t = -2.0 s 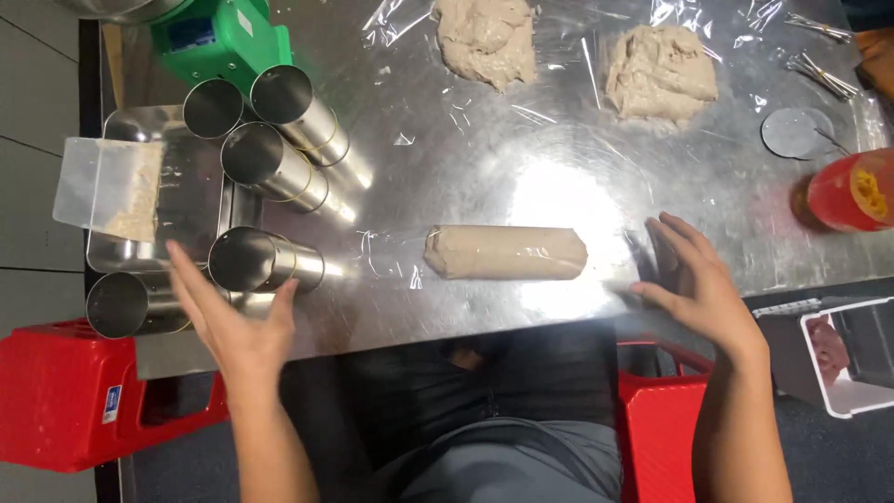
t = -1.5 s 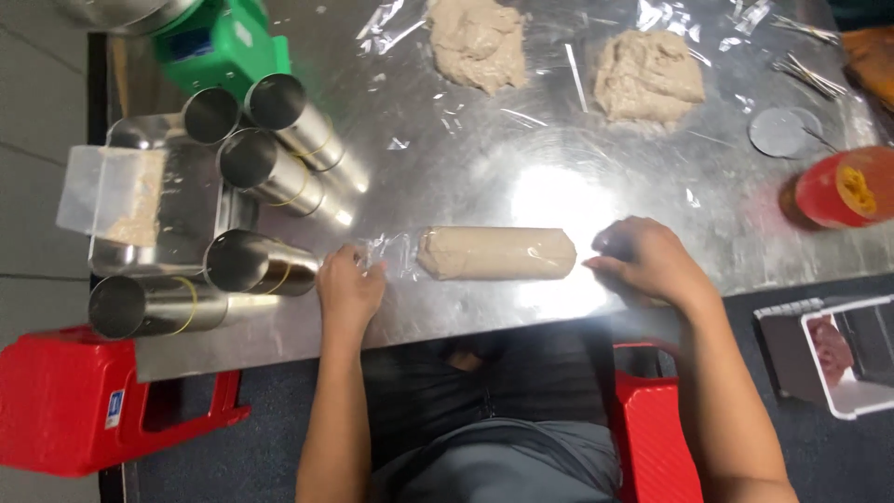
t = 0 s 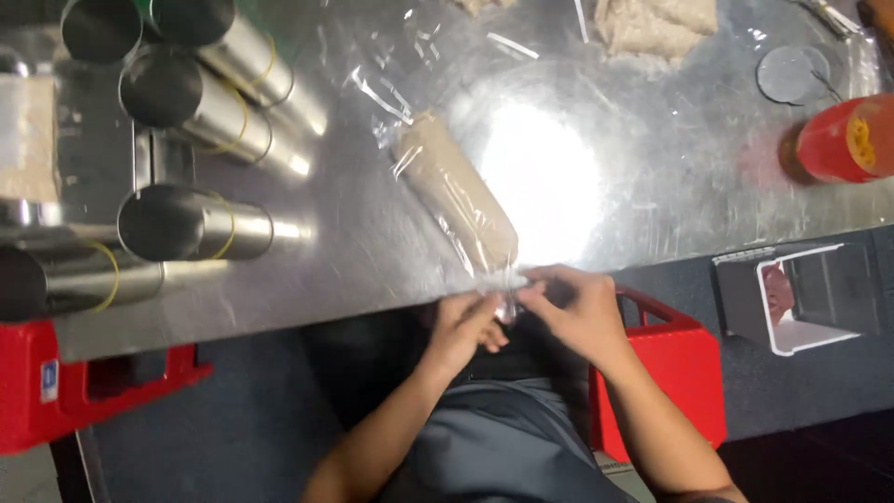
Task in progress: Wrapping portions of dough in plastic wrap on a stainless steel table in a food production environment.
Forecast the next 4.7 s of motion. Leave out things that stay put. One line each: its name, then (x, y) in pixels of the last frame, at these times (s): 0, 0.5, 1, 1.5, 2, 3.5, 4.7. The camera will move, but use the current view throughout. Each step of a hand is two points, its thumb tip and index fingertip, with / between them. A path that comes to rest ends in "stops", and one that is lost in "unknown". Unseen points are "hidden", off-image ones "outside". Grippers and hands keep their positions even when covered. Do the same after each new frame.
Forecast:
dough log in clear plastic wrap: (457, 193) (456, 189) (454, 190) (455, 187) (454, 188) (450, 191) (432, 198)
left hand: (489, 292)/(504, 303) (486, 299)/(478, 312) (484, 289)/(484, 300) (461, 281)/(474, 282) (491, 290)/(507, 300) (487, 296)/(466, 285) (479, 313)/(482, 324)
right hand: (518, 289)/(526, 280) (539, 276)/(544, 291) (532, 277)/(536, 289) (518, 304)/(514, 304) (530, 312)/(531, 310) (473, 333)/(477, 336) (278, 65)/(277, 61)

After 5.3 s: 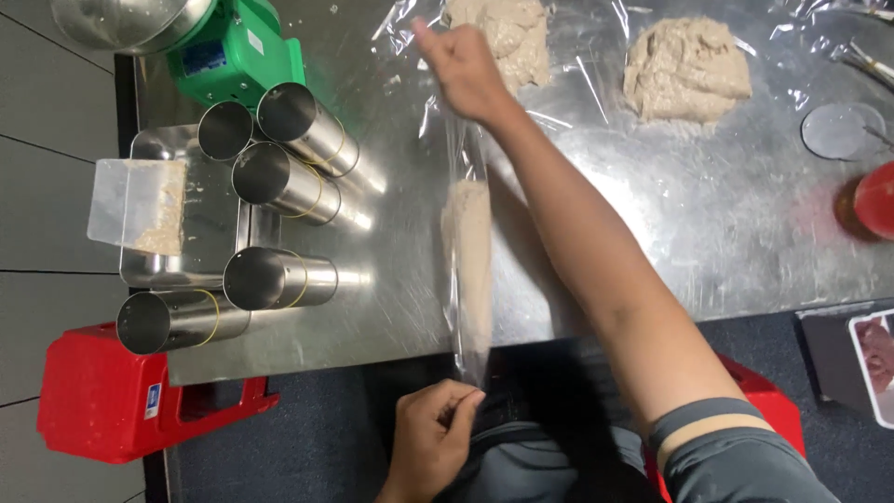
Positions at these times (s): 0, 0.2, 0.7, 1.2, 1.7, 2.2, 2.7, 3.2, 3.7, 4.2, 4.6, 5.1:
dough log in clear plastic wrap: (469, 263) (457, 266) (448, 258) (454, 256) (455, 255) (458, 258) stops
left hand: (477, 391)/(476, 410) (449, 385)/(453, 403) (389, 366)/(397, 363) (408, 344)/(412, 349) (424, 359)/(430, 360) (422, 360)/(433, 372) (424, 370)/(433, 384) (419, 359)/(413, 351) (421, 313)/(425, 316) (430, 363)/(409, 342) (443, 378)/(433, 379) (419, 391)/(425, 390)
right hand: (412, 28)/(450, 79) (438, 28)/(470, 81) (430, 38)/(453, 65) (443, 376)/(447, 378) (467, 381)/(478, 401) (455, 372)/(470, 393) (472, 388)/(484, 408) (454, 365)/(456, 384) (477, 366)/(490, 393) (466, 395)/(474, 394) (468, 404)/(473, 406) (471, 393)/(479, 398)

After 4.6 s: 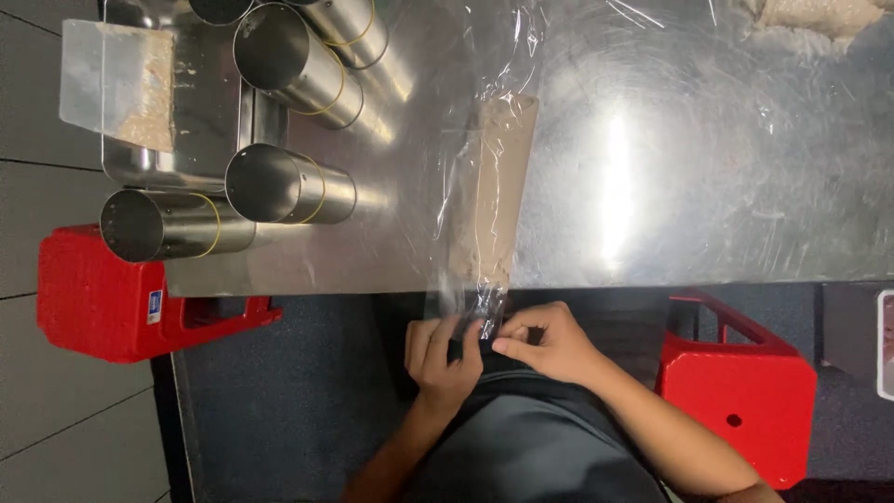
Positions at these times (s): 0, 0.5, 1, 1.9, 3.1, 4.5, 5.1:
dough log in clear plastic wrap: (497, 190) (496, 191) (498, 191) (497, 191) (491, 189) (538, 204) (545, 203)
left hand: (471, 319)/(460, 318) (442, 328)/(450, 328) (420, 330)/(412, 315) (449, 295)/(454, 310) (398, 276)/(404, 276) (408, 218)/(404, 216) (423, 207)/(422, 210)
right hand: (493, 346)/(498, 348) (496, 335)/(504, 340) (483, 308)/(486, 327) (487, 308)/(489, 325) (614, 76)/(633, 72) (719, 133)/(723, 137) (732, 103)/(699, 115)

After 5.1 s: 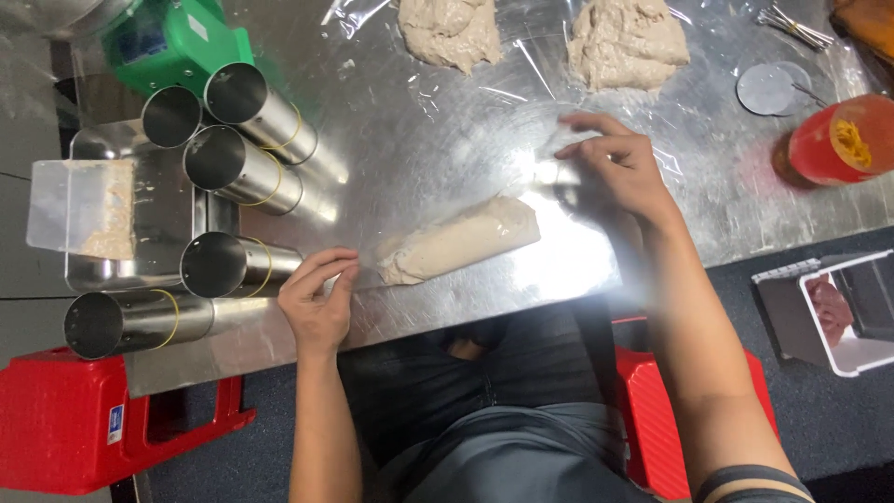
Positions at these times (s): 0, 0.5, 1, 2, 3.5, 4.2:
dough log in clear plastic wrap: (460, 240) (457, 237) (457, 239) (455, 239) (455, 262) (453, 261)
left hand: (359, 260)/(358, 263) (348, 290)/(335, 291) (347, 277)/(357, 276) (345, 252)/(351, 253) (348, 285)/(346, 292) (333, 276)/(332, 282)
right hand: (577, 145)/(562, 157) (595, 180)/(594, 188) (586, 157)/(574, 166) (584, 165)/(585, 169) (597, 153)/(605, 155) (594, 149)/(602, 150)

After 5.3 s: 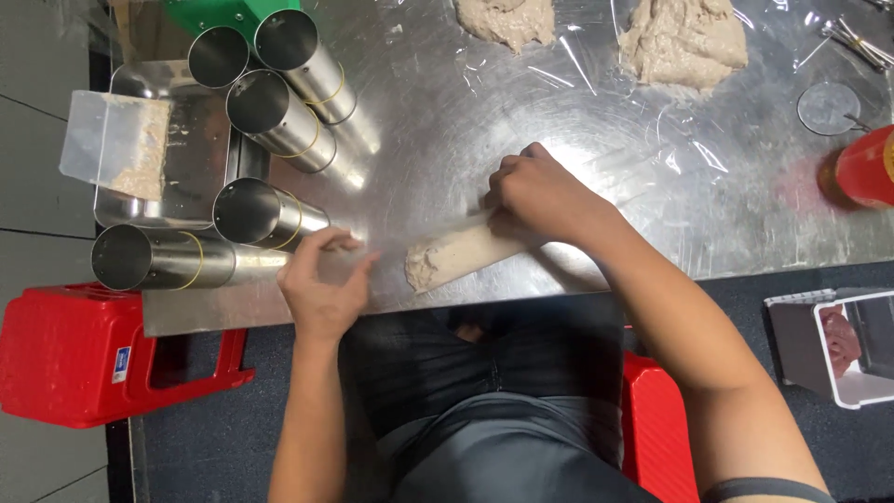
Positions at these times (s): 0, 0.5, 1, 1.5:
dough log in clear plastic wrap: (478, 246) (500, 243) (510, 236) (502, 237)
left hand: (382, 248)/(353, 234) (488, 227)/(484, 227) (497, 219)/(494, 222) (472, 239)/(464, 241)
right hand: (497, 220)/(505, 213) (507, 228)/(510, 228) (522, 211)/(536, 209) (524, 215)/(535, 212)

